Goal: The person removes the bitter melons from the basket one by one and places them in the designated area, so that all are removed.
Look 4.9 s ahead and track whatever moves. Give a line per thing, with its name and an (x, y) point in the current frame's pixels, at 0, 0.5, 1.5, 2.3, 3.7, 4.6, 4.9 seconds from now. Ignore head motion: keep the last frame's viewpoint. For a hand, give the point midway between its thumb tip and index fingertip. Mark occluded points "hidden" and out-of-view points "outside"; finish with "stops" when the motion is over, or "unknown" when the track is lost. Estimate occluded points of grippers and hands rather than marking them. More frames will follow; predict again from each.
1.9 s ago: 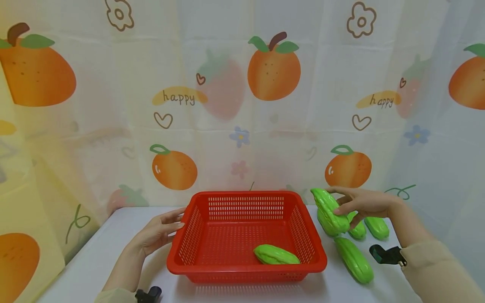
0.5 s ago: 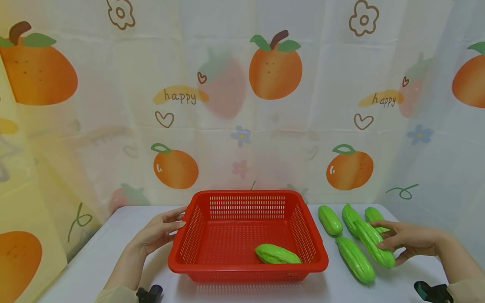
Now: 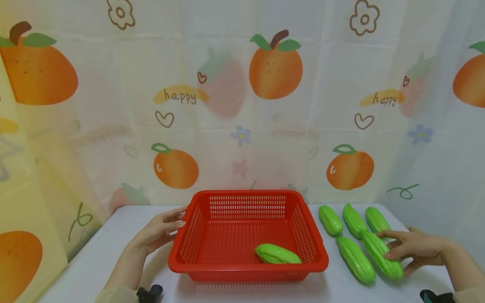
right hand: (377, 243) (380, 251) (381, 250) (378, 231) (325, 214) (289, 222) (279, 224)

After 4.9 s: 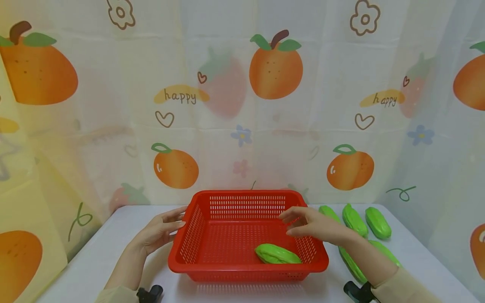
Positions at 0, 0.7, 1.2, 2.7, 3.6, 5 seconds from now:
green bitter melon: (278, 255) (278, 255) (278, 255) (276, 254) (272, 248) (292, 221)
right hand: (279, 224) (267, 230) (264, 239) (265, 250) (261, 239) (283, 210)

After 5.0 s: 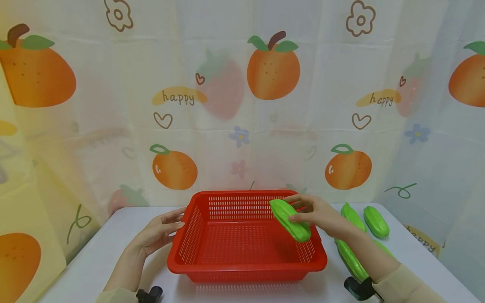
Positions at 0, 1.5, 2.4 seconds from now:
green bitter melon: (290, 221) (344, 222) (380, 227)
right hand: (281, 210) (335, 209) (370, 213)

